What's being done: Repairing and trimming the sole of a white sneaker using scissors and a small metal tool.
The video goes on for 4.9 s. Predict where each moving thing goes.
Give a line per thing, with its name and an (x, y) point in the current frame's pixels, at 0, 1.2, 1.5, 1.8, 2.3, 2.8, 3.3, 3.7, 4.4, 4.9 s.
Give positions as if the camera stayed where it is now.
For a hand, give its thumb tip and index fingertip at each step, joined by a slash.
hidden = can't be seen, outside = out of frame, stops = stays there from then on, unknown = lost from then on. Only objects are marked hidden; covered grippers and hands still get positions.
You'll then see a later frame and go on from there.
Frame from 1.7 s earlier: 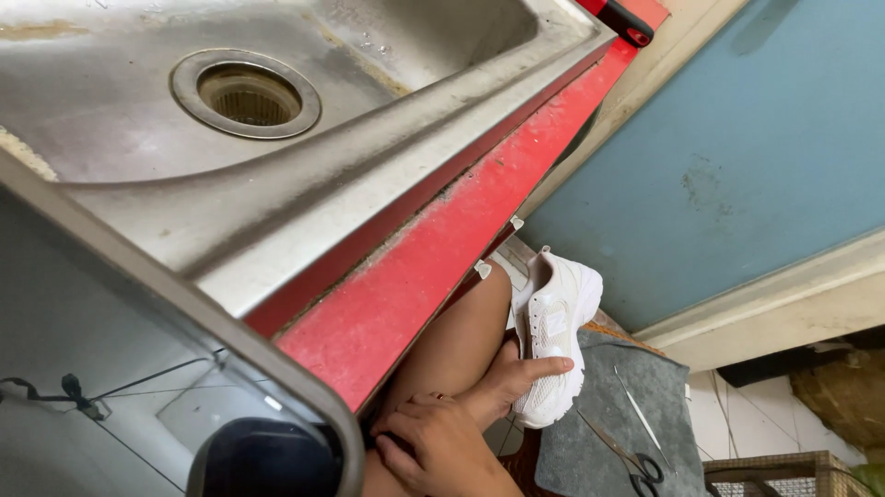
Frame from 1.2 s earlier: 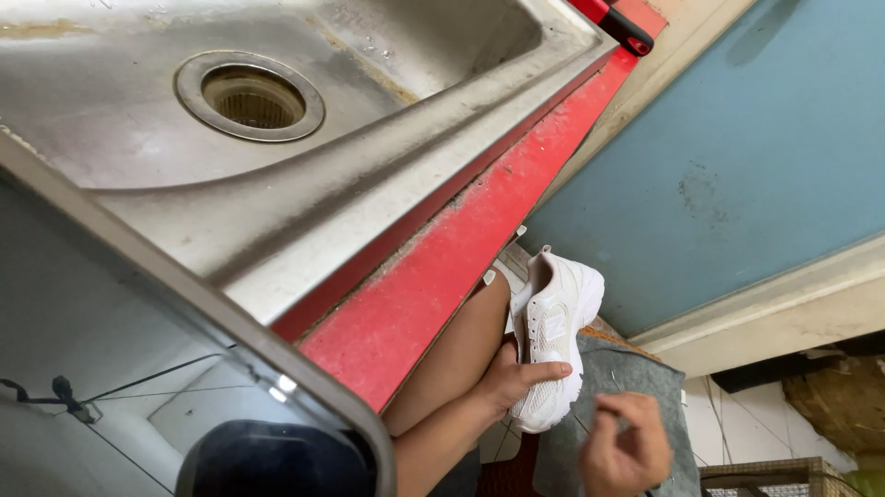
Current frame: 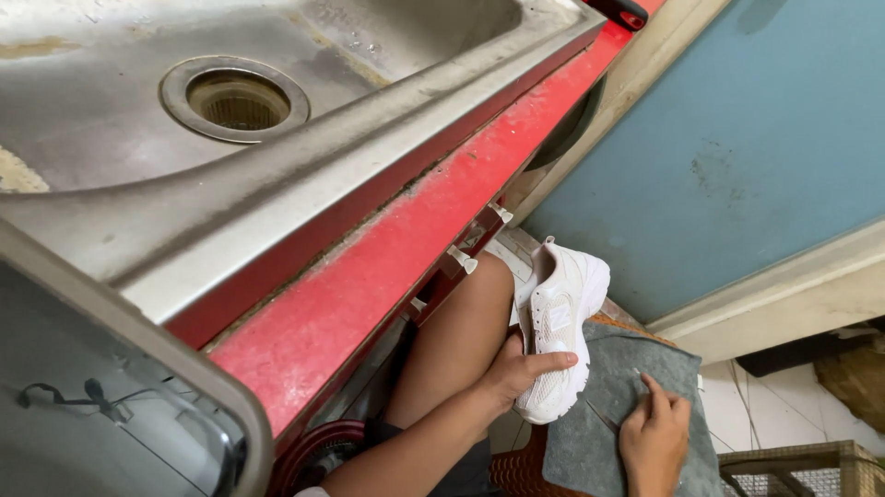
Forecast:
white sneaker: (560, 329) (559, 325) (563, 332) (575, 344) (577, 354) stops
thin metal pick tool: (640, 377) (808, 321) (781, 343) (731, 380) (705, 378) (724, 375) (731, 377) (719, 378) stops
left hand: (574, 358)/(570, 329) (543, 365)/(576, 335) (538, 368)/(573, 343) (526, 362)/(595, 368) (511, 366)/(595, 387) (512, 369)/(598, 391) (514, 371)/(598, 392) (516, 370)/(600, 390) (521, 373)/(600, 388) (523, 374)/(599, 388)
right hand: (647, 397)/(644, 374) (667, 408)/(668, 390) (681, 380)/(679, 368) (658, 414)/(663, 403) (640, 410)/(639, 393) (652, 410)/(648, 396) (655, 414)/(652, 400) (651, 414)/(646, 400) (651, 414)/(642, 398) (642, 412)/(636, 397)

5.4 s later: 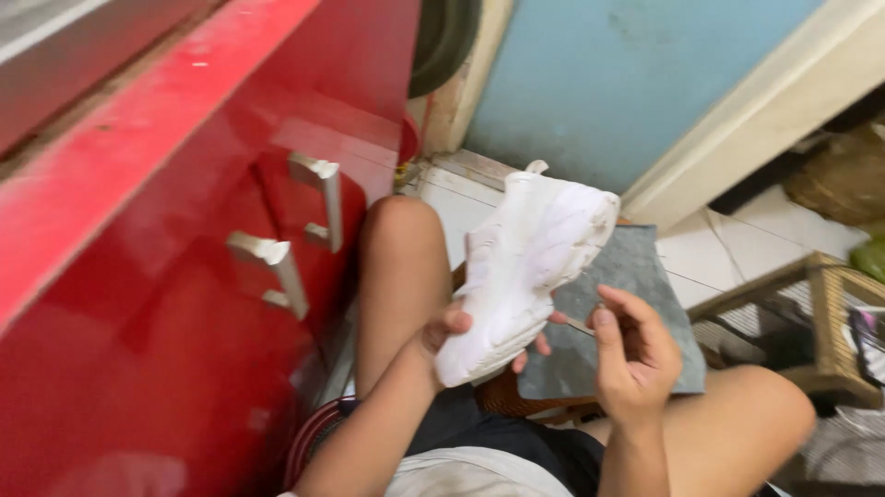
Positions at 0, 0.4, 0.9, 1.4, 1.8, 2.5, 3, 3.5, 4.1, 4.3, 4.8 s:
white sneaker: (523, 273) (538, 270) (515, 264) (513, 262) (514, 258) (557, 171) (564, 205) (541, 200) (539, 205) (538, 204) (526, 182)
thin metal pick tool: (599, 304) (577, 319) (560, 319) (560, 317) (583, 296) (685, 329) (698, 324) (690, 312) (684, 302) (676, 296) (694, 238)
wicker stool with grey cloth cover: (602, 315) (602, 315) (602, 315) (602, 315) (602, 315) (589, 317) (595, 322) (601, 320) (595, 322) (584, 320) (567, 296)
left hand: (470, 324)/(549, 297) (535, 323)/(539, 286) (522, 297)/(524, 266) (520, 293)/(521, 261) (514, 297)/(525, 273) (573, 205)/(561, 182) (574, 238)/(563, 215) (547, 231)/(548, 215) (542, 240)/(539, 217) (546, 240)/(542, 215) (533, 229)/(547, 192)
right hand: (603, 314)/(603, 293) (581, 309)/(575, 297) (568, 314)/(563, 303) (570, 310)/(564, 298) (596, 307)/(589, 299) (656, 332)/(681, 339) (662, 326)/(683, 321) (663, 304)/(679, 315) (652, 301)/(675, 317) (645, 292)/(668, 313) (702, 240)/(679, 239)

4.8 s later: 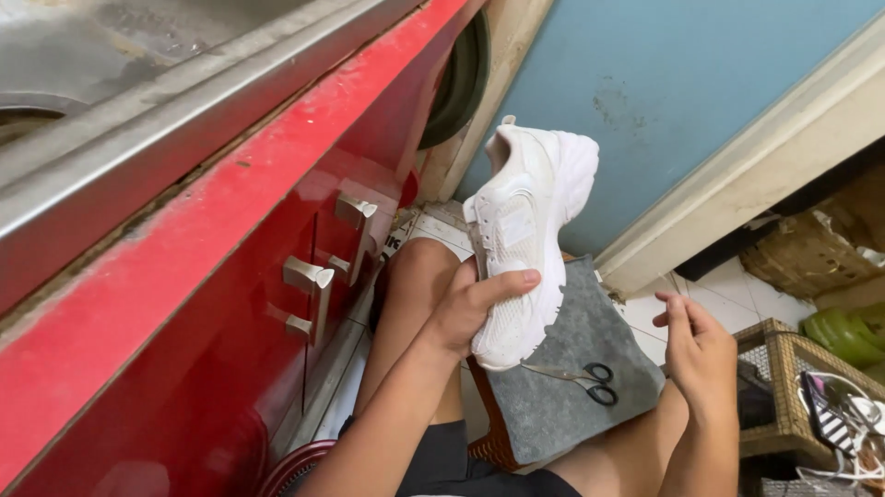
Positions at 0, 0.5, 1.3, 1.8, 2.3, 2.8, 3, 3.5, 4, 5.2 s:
white sneaker: (527, 237) (510, 264) (496, 271) (501, 268) (501, 261) (488, 264) stops
thin metal pick tool: (668, 298) (623, 339) (572, 373) (584, 366) (575, 363) (558, 356) (551, 354) (566, 350) (566, 353) (568, 358)
left hand: (534, 280)/(543, 248) (531, 313)/(507, 239) (514, 325)/(505, 283) (515, 311)/(513, 258) (513, 311)/(511, 260) (503, 314)/(501, 275) (501, 315)/(497, 271) (496, 318)/(484, 259) (493, 320)/(487, 268) (500, 323)/(496, 272)
right hand: (675, 301)/(655, 299) (635, 336)/(636, 340) (583, 372)/(583, 368) (593, 348)/(594, 351) (584, 355)/(590, 354) (573, 359)/(572, 355) (569, 359)/(567, 356) (583, 353)/(582, 349) (582, 359)/(581, 353) (589, 348)/(585, 354)

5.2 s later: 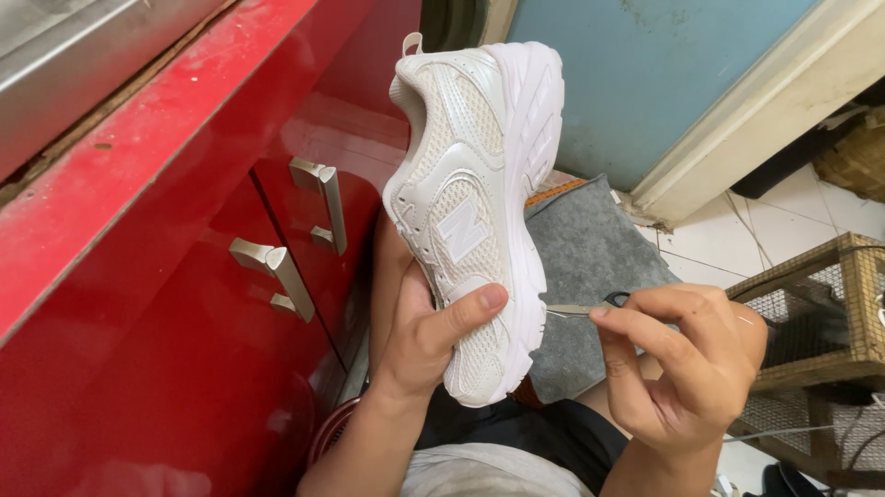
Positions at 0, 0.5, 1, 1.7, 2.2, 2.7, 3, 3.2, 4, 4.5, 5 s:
white sneaker: (476, 218) (477, 221) (490, 222) (503, 228) (571, 250) (517, 270) (499, 260) (512, 261) (508, 254) (539, 272) (551, 277)
thin metal pick tool: (584, 316) (584, 324) (597, 339) (564, 351) (655, 313) (723, 290) (715, 316) (691, 313) (649, 330) (598, 351) (594, 322)
left hand: (498, 288)/(496, 228) (498, 291)/(494, 226) (512, 295)/(501, 232) (531, 310)/(516, 257) (469, 285)/(489, 222) (484, 308)/(510, 238) (476, 284)/(524, 239) (541, 332)/(558, 283) (517, 299)/(520, 274) (529, 308)/(518, 254) (546, 321)/(529, 259)
right hand: (607, 303)/(602, 311) (606, 314)/(605, 316) (537, 383)/(582, 308) (533, 365)/(558, 316) (638, 349)/(625, 268) (747, 287)/(689, 250) (715, 320)/(704, 287) (690, 321)/(685, 305) (667, 336)/(665, 323) (624, 354)/(619, 341) (618, 340)/(618, 325)

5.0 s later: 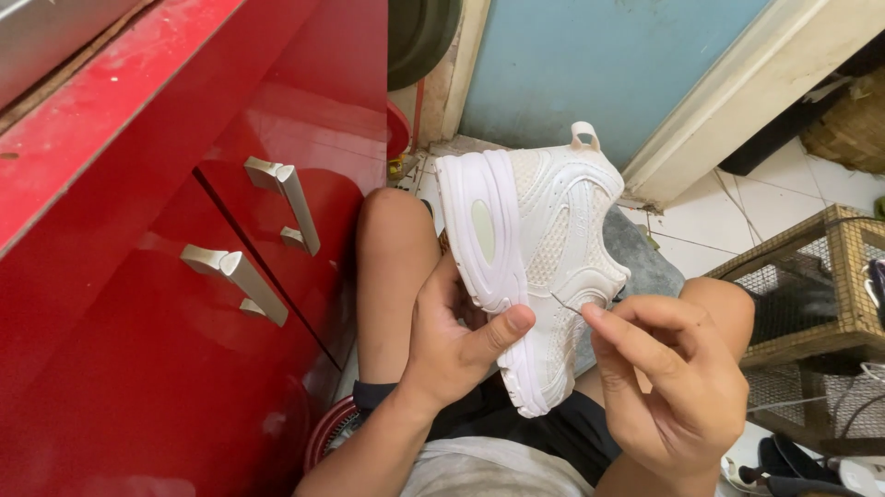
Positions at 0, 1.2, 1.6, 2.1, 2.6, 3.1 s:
white sneaker: (530, 265) (544, 269) (542, 269) (520, 247) (504, 229) (494, 233)
thin metal pick tool: (575, 309) (574, 301) (576, 309) (692, 312) (649, 344) hidden
left hand: (525, 311)/(509, 249) (542, 318)/(514, 262) (538, 315)/(514, 254) (486, 247)/(523, 235) (489, 246)/(502, 219) (501, 250)/(485, 228)
right hand: (600, 325)/(599, 311) (605, 322)/(599, 305) (606, 325)/(603, 312) (668, 319)/(674, 287) (590, 423)/(591, 366) outside/(664, 451)

